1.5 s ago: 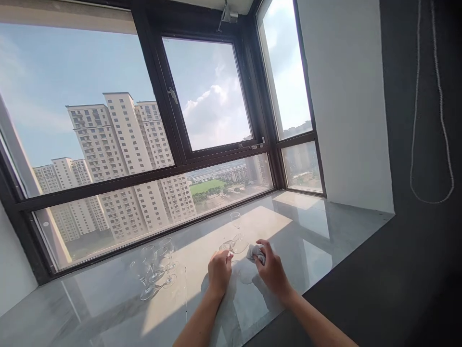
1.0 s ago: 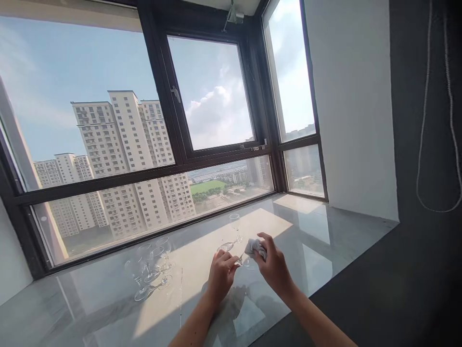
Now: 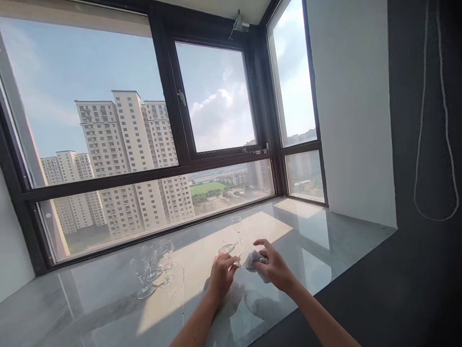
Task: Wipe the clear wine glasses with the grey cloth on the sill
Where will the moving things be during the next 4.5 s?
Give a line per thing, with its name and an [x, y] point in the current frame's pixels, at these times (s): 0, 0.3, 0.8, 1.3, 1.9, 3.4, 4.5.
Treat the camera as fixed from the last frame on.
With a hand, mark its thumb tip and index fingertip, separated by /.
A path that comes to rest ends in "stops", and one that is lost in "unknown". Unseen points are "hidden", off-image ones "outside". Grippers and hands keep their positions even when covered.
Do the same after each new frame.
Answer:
grey cloth: [254, 261] [258, 258] [256, 260] [252, 252] [258, 255] [267, 257] [265, 255]
clear wine glass: [245, 259] [247, 257] [247, 257] [246, 262] [242, 257] [233, 255] [241, 235]
left hand: [235, 263]/[241, 265] [237, 263]/[242, 266] [241, 260]/[242, 273] [245, 273]/[242, 280] [240, 266]/[238, 275] [238, 262]/[234, 270] [246, 247]/[245, 248]
right hand: [256, 262]/[254, 247] [259, 252]/[260, 242] [255, 257]/[259, 248] [251, 254]/[251, 244] [257, 250]/[263, 241] [265, 256]/[267, 249] [267, 255]/[268, 247]

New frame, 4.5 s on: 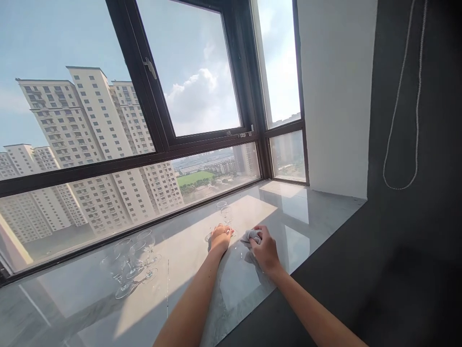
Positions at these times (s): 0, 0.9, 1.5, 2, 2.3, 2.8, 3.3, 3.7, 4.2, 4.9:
grey cloth: [251, 237] [251, 238] [252, 238] [252, 236] [251, 236] [252, 236] [250, 236] [241, 241] [252, 229] [250, 235]
clear wine glass: [118, 273] [118, 273] [118, 273] [119, 266] [105, 281] [228, 239] [237, 242] [233, 242] [243, 245] [234, 239]
left hand: [232, 231]/[231, 233] [226, 233]/[229, 233] [119, 283]/[90, 281] [128, 282]/[118, 275] [116, 283]/[113, 278] [224, 251]/[225, 240] [228, 245]/[228, 238] [225, 247]/[226, 240] [233, 252]/[238, 247] [224, 249]/[227, 244]
right hand: [253, 238]/[253, 230] [252, 238]/[253, 230] [252, 238]/[253, 232] [252, 238]/[253, 231] [252, 237]/[252, 231] [252, 236]/[255, 227] [251, 237]/[255, 224] [241, 244]/[242, 230] [253, 230]/[254, 218] [249, 235]/[250, 224]

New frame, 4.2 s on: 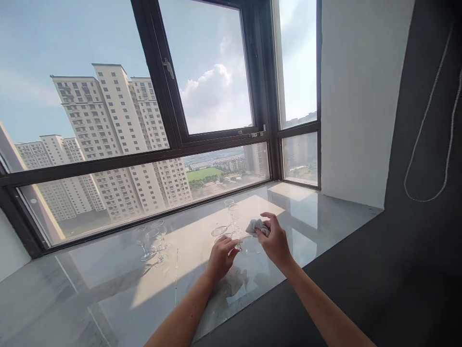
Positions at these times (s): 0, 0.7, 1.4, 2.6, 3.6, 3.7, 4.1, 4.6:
grey cloth: [257, 227] [254, 233] [256, 230] [269, 231] stops
clear wine glass: [247, 242] [239, 235] [243, 237] [242, 225] [240, 222] stops
left hand: [237, 247]/[243, 243] [229, 243]/[232, 239] [236, 245]/[238, 245] [247, 244]/[244, 231] [245, 236]/[243, 232] [245, 236]/[242, 232] [207, 237]/[207, 233] [159, 249]/[145, 247]
right hand: [258, 229]/[260, 217] [253, 233]/[256, 223] [256, 228]/[259, 218] [269, 231]/[274, 224] stops

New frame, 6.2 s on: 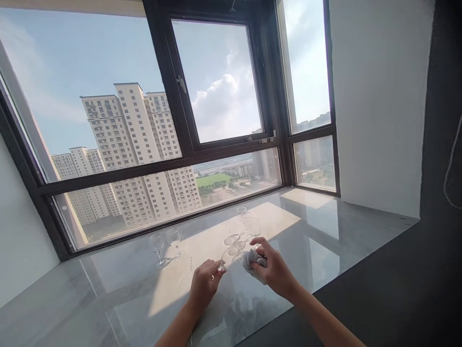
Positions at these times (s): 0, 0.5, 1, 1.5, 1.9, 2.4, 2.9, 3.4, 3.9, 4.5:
grey cloth: [253, 260] [255, 269] [250, 267] [273, 239] [278, 241] [278, 241] [245, 240] [233, 259] [237, 261] [261, 245]
clear wine glass: [232, 258] [239, 270] [241, 270] [228, 248] [226, 234] [229, 220] stops
clear wine glass: [175, 241] [175, 241] [175, 241] [175, 241] [175, 241] [175, 241] [175, 241] [175, 242] [233, 251] [243, 250]
left hand: [224, 269]/[226, 266] [230, 276]/[233, 274] [234, 274]/[233, 282] [229, 260]/[232, 266] [232, 247]/[232, 248] [233, 234]/[231, 232] [187, 248]/[180, 244] [181, 251]/[178, 249] [224, 255]/[229, 253] [229, 256]/[236, 255]
right hand: [253, 262]/[251, 248] [255, 271]/[250, 253] [253, 271]/[249, 250] [272, 236]/[278, 229] [277, 239]/[284, 234] [276, 239]/[283, 235] [246, 240]/[253, 233] [233, 263]/[235, 252] [240, 267]/[236, 257] [260, 248]/[261, 237]

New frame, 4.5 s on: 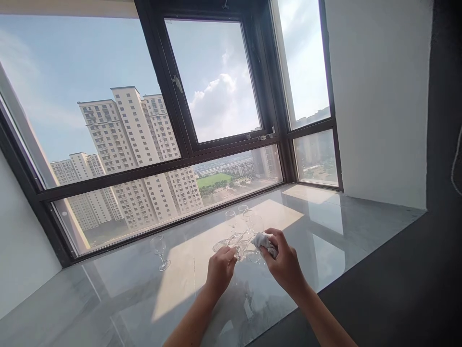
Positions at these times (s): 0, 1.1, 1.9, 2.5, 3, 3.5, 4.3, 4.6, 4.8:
grey cloth: [264, 243] [273, 241] [271, 244] [271, 245] [271, 244] [271, 244] [271, 244] [269, 246] [265, 248]
clear wine glass: [246, 249] [238, 247] [232, 237] [233, 237] [236, 234] [240, 232] stops
clear wine glass: [160, 253] [160, 253] [160, 253] [160, 253] [160, 253] [159, 251] [199, 231] [252, 255] [248, 251]
left hand: [232, 256]/[239, 254] [242, 255]/[242, 257] [236, 257]/[237, 252] [241, 262]/[244, 257] [243, 264]/[244, 251] [169, 248]/[152, 249] [200, 243]/[200, 235] [243, 262]/[247, 250] [238, 257]/[240, 247]
right hand: [263, 246]/[264, 234] [273, 240]/[280, 233] [270, 243]/[276, 236] [269, 244]/[275, 237] [270, 244]/[275, 236] [269, 243]/[274, 237] [270, 244]/[273, 238] [267, 246]/[271, 238] [264, 248]/[267, 239]

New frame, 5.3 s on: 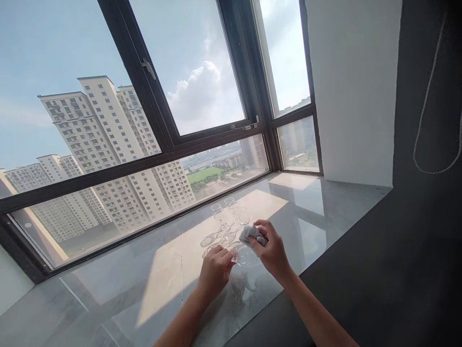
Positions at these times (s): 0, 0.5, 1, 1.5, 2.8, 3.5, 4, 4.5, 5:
grey cloth: [251, 235] [253, 240] [255, 234] [263, 233] [271, 232] [271, 235] [274, 233] stops
clear wine glass: [242, 250] [242, 252] [239, 249] [230, 243] [228, 241] [226, 241] [158, 250] stops
left hand: [232, 260]/[238, 255] [236, 257]/[238, 257] [238, 260]/[240, 257] [232, 257]/[232, 260] [237, 261]/[242, 255] [240, 275]/[238, 256] [177, 264]/[174, 260] [181, 266]/[183, 263] [239, 246]/[235, 236]
right hand: [251, 235]/[254, 226] [250, 239]/[253, 228] [254, 234]/[259, 224] [259, 231]/[266, 224] [268, 228]/[280, 220] [270, 234]/[275, 222] [272, 231]/[280, 223] stops

